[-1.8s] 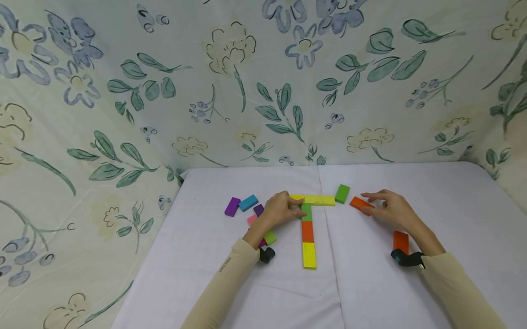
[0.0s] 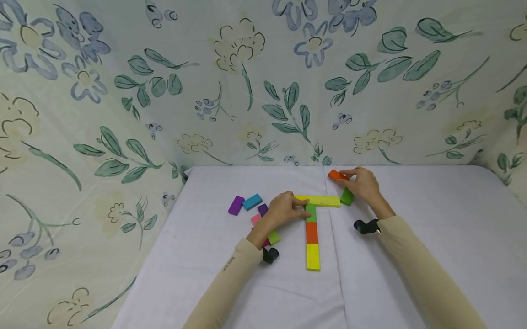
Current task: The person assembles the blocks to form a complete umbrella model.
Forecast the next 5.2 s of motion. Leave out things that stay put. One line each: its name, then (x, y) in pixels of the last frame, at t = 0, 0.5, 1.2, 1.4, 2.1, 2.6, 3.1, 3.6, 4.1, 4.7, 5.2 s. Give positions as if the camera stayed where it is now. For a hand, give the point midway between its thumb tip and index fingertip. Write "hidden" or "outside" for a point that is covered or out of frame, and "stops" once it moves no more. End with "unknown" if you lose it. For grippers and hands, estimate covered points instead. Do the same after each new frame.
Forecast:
orange block: (408, 245) (408, 245) (408, 245) (408, 245) (408, 245) (408, 246) (402, 239) (397, 233) (394, 227) (372, 192) (335, 166)
right hand: (345, 177) (346, 181) (377, 189) (394, 203) (421, 240) (413, 247) (409, 243) (405, 237) (401, 230) (379, 194) (341, 167)

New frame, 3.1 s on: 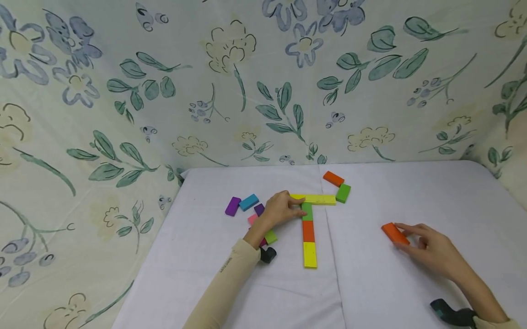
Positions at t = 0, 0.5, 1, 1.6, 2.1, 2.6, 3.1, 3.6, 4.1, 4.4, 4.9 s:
orange block: (395, 235) (391, 229) (388, 224) (366, 189) (329, 164) (315, 166) (316, 170) stops
right hand: (403, 238) (400, 233) (396, 226) (373, 192) (336, 165) (320, 167) (320, 170) (320, 171) (331, 169) (342, 177) (343, 184)

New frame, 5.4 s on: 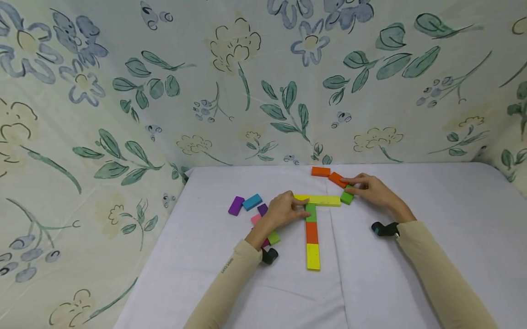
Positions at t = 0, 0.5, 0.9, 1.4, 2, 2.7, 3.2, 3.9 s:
blue block: (252, 201) (252, 201) (252, 201) (252, 201) (252, 201) (253, 196) (278, 178) (299, 173)
left hand: (314, 209) (314, 209) (314, 209) (303, 201) (258, 200) (256, 197) (281, 179) (302, 174)

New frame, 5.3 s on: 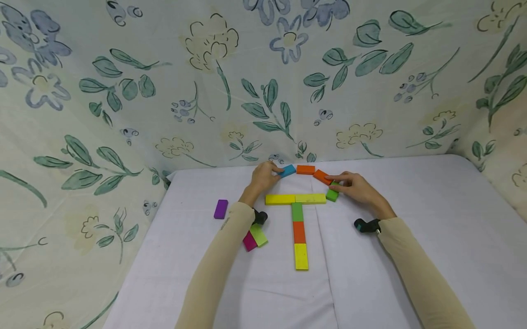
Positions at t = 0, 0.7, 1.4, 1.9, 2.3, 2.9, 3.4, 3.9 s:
left hand: (286, 174) (287, 174) (288, 173) (288, 172) (270, 175) (226, 200) (226, 210) (227, 207)

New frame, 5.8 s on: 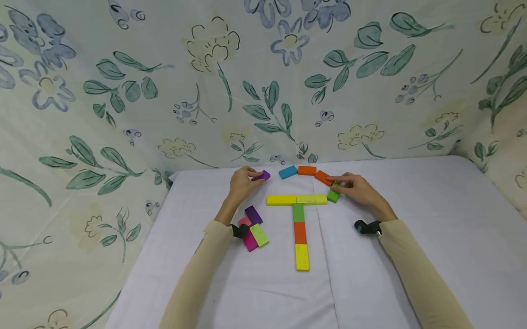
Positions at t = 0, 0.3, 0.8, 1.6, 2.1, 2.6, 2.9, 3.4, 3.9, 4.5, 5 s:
bright purple block: (261, 176) (270, 177) (272, 179) stops
left hand: (267, 177) (274, 178) (277, 180) (275, 181) (276, 180) (276, 180) (276, 180) (276, 180) (272, 180) (257, 205) (259, 213)

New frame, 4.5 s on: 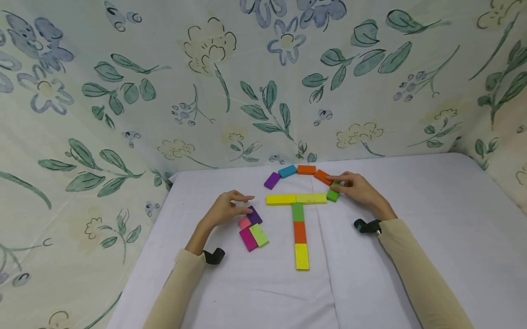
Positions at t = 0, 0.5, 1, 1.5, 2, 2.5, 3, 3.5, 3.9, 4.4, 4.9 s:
dark purple block: (254, 216) (254, 216) (254, 215) (253, 214) (253, 212) (253, 209) (258, 198) (260, 196) stops
left hand: (257, 205) (258, 213) (260, 214) (259, 213) (257, 214) (257, 211) (263, 201) (264, 197) stops

